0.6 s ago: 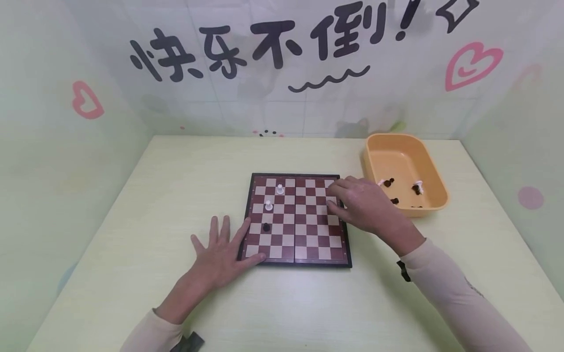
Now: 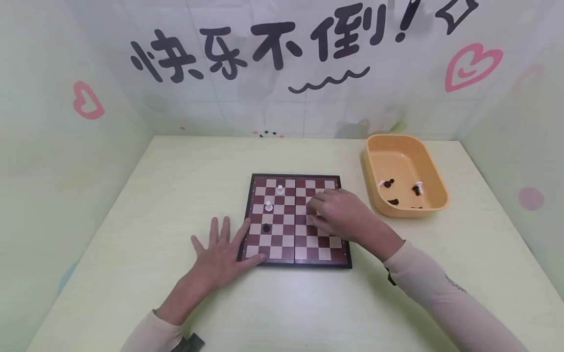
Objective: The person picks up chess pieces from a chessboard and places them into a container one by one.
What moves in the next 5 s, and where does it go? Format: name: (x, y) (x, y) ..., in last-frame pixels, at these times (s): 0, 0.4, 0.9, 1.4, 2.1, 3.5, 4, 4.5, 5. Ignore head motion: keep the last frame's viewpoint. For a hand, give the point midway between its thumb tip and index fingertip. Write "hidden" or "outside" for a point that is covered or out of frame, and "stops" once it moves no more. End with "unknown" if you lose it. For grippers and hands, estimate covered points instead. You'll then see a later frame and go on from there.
black chess piece: (266, 228) (266, 228) (266, 228) (266, 228) (266, 228) (269, 229) (272, 227) (277, 225) (283, 225)
right hand: (302, 213) (289, 215) (273, 221) (265, 223) (259, 227) (260, 227) (264, 226) (269, 223) (275, 223)

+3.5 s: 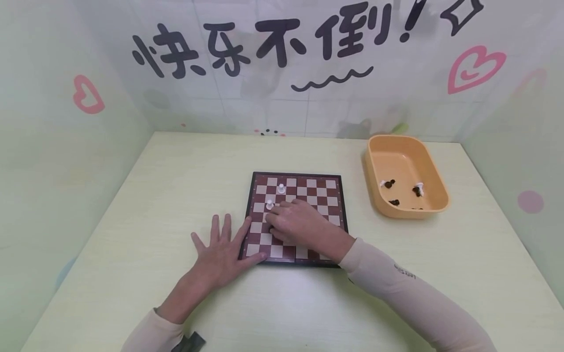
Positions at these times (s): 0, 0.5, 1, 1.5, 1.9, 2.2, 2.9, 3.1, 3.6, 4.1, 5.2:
black chess piece: (270, 228) (273, 226) (278, 224) (284, 224) (290, 223) (295, 222) (305, 217) (311, 214) (320, 209) (329, 203) (359, 198)
right hand: (261, 225) (265, 224) (270, 222) (276, 222) (282, 221) (286, 219) (298, 215) (304, 213) (314, 209) (324, 204) (354, 197)

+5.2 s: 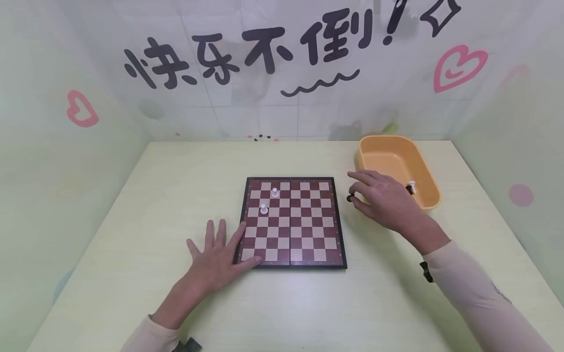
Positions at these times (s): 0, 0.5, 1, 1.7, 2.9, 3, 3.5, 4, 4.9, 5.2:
black chess piece: (350, 198) (358, 197) (369, 195) (385, 191) hidden hidden hidden hidden hidden hidden
right hand: (345, 197) (353, 196) (364, 196) (381, 189) (395, 187) (393, 187) (383, 186) (369, 185) (346, 186) (337, 186)

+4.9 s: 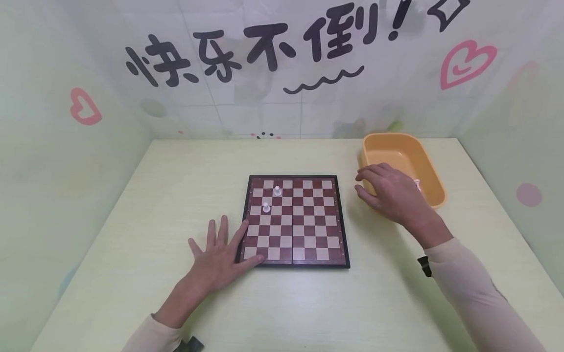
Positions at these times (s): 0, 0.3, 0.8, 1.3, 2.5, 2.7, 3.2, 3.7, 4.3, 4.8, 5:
right hand: (349, 185) (340, 185) (325, 189) (312, 191) (281, 201) (276, 202) (266, 205) (259, 206) (258, 205) (260, 207) (263, 208)

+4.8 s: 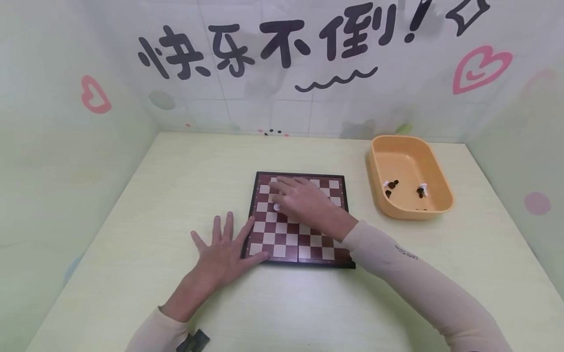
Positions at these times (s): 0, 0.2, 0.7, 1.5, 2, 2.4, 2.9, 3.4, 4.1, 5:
white chess pawn: (277, 207) (279, 210) (293, 213) (310, 211) (318, 210) (326, 208) (336, 203) (343, 206) (356, 205) (389, 190)
right hand: (269, 204) (272, 206) (286, 208) (301, 206) (311, 207) (319, 205) (329, 201) (337, 202) (349, 200) (384, 191)

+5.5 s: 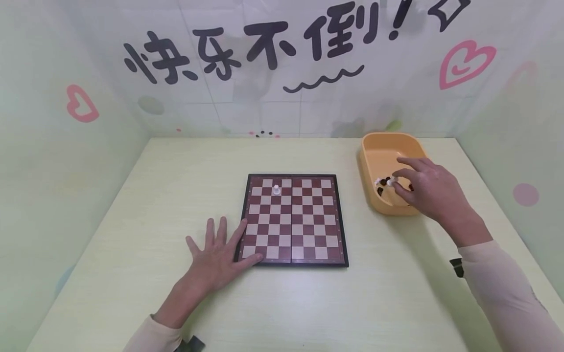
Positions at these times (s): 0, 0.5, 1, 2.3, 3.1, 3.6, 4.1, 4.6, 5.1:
white chess pawn: (391, 182) hidden hidden hidden (387, 201) stops
right hand: (387, 182) (387, 178) (361, 185) (312, 187) (298, 191) (290, 188) (278, 188) (269, 188) (267, 188)

